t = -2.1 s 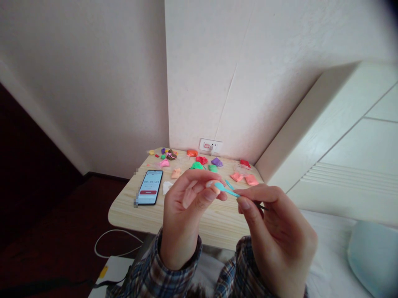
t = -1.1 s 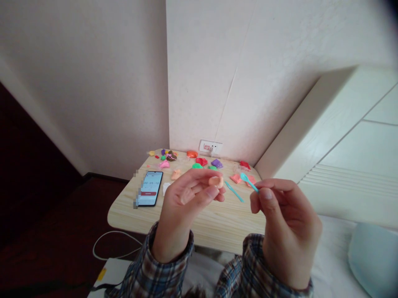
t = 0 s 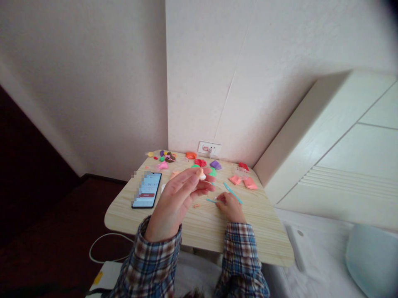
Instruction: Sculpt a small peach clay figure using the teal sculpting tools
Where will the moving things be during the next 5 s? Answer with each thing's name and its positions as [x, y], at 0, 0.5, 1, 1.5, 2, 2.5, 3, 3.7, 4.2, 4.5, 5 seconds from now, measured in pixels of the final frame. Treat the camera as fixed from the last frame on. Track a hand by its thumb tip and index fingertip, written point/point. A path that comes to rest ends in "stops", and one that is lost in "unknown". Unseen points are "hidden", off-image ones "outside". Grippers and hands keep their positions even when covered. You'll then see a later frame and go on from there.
peach clay figure: [202, 175] [204, 176] [204, 177] [211, 185] [217, 191] [193, 176] stops
small peach clay piece: [195, 206] [195, 206] [195, 206] [195, 206] [195, 206] [195, 206] [195, 206] [195, 206] [196, 204] [197, 202] [199, 198]
left hand: [200, 174]/[209, 173] [202, 176]/[206, 172] [203, 174]/[205, 176] [212, 182]/[212, 184] [218, 187]/[216, 189] [193, 174]/[193, 173] [192, 175]/[192, 174] [195, 177]/[195, 176] stops
right hand: [219, 202]/[218, 201] [219, 200]/[218, 201] [220, 198]/[218, 196] [223, 186]/[219, 187] [230, 187]/[223, 181] [220, 195]/[222, 191] [217, 194]/[218, 190] [218, 196]/[213, 193] [195, 207]/[192, 206] [202, 199]/[200, 199] [193, 203]/[194, 203]

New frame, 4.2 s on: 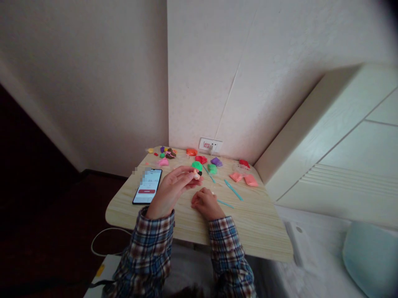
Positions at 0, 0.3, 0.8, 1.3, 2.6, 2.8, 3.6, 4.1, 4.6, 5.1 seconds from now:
peach clay figure: [197, 175] [197, 176] [195, 175] [204, 180] [210, 184] [211, 185] [227, 202] stops
small peach clay piece: [198, 200] [198, 199] [202, 195] [213, 183] [220, 185] [231, 183] [246, 193] [234, 195] stops
left hand: [198, 173]/[196, 172] [198, 175]/[198, 171] [197, 173]/[196, 173] [206, 178]/[207, 181] [211, 180]/[211, 184] [214, 182]/[213, 186] [229, 197]/[228, 205] [232, 197]/[232, 203] [231, 196]/[229, 203] [233, 197]/[233, 204]
right hand: [195, 203]/[192, 202] [202, 195]/[200, 196] [193, 199]/[194, 199] [213, 181]/[213, 180] [225, 182]/[223, 180] [230, 181]/[231, 186] [241, 192]/[244, 188] [235, 191]/[227, 190] [235, 195]/[227, 193] [237, 191]/[230, 194]

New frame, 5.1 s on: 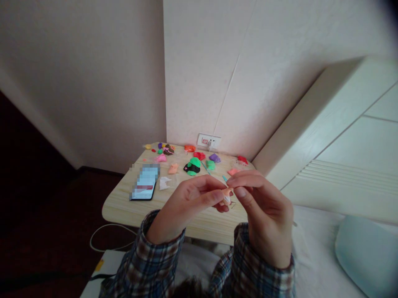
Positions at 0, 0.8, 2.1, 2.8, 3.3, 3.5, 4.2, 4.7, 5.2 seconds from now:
peach clay figure: [227, 197] [225, 197] [221, 192] [221, 191] [225, 196] [226, 198] [227, 200] [224, 197] [224, 197]
small peach clay piece: [232, 190] hidden [251, 182] [243, 179] [232, 187] [228, 191] [253, 182] [255, 184] [253, 183]
left hand: [231, 192]/[231, 199] [228, 191]/[228, 198] [222, 187]/[224, 195] [223, 188]/[222, 195] [228, 191]/[233, 189] [228, 192]/[232, 193] [232, 195]/[229, 204] [226, 193]/[223, 200] [228, 192]/[225, 199]
right hand: [235, 186]/[228, 189] [243, 190]/[236, 182] [248, 182]/[250, 184] [244, 179]/[243, 173] [234, 186]/[224, 182] [227, 191]/[220, 185] [252, 181]/[251, 180] [251, 180]/[246, 181] [251, 181]/[245, 183]

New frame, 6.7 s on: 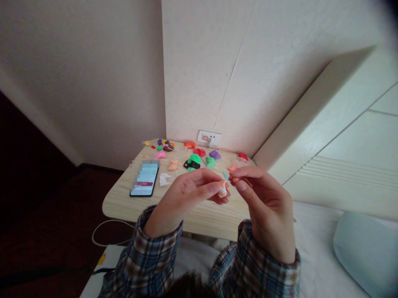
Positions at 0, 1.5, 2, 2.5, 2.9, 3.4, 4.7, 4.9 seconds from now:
peach clay figure: [223, 190] [216, 184] [214, 183] [213, 182] [210, 181] [213, 183] [214, 189] [215, 188]
small peach clay piece: [235, 180] [230, 191] [239, 184] [247, 187] [231, 184] [227, 187] [230, 190] [234, 187]
left hand: [227, 185]/[226, 192] [218, 178]/[219, 186] [215, 177]/[218, 185] [213, 177]/[215, 184] [211, 175]/[216, 181] [211, 176]/[217, 183] [216, 181]/[219, 193] [217, 180]/[220, 193]
right hand: [234, 180]/[233, 177] [231, 190]/[226, 186] [238, 184]/[236, 184] [249, 179]/[243, 198] [228, 183]/[226, 182] [223, 184]/[222, 193] [231, 191]/[228, 188] [238, 183]/[227, 187]

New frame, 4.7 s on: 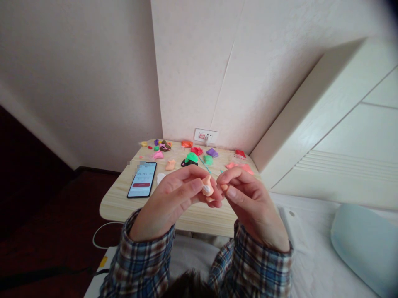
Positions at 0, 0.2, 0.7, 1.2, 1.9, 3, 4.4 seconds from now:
peach clay figure: [207, 187] [208, 186] [215, 191] [215, 189] [215, 191] [219, 194] [220, 194]
small peach clay piece: [225, 187] [228, 185] [238, 178] [244, 175] [252, 183] [224, 186] [223, 184]
left hand: [208, 179]/[213, 191] [210, 178]/[214, 191] [218, 184]/[219, 191] [218, 182]/[219, 190] [217, 184]/[219, 191] [222, 188]/[223, 194] [225, 188]/[223, 198]
right hand: [225, 188]/[222, 185] [232, 181]/[221, 185] [236, 178]/[237, 178] [244, 175]/[243, 175] [259, 178]/[248, 188] [226, 182]/[219, 181] [232, 181]/[223, 178]

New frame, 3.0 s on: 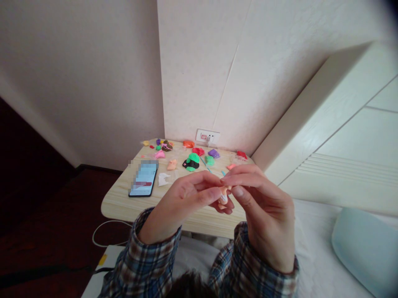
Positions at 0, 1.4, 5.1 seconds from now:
peach clay figure: [224, 196] [225, 196] [165, 158]
left hand: [227, 190]/[228, 196] [230, 190]/[227, 201] [165, 156]/[167, 157]

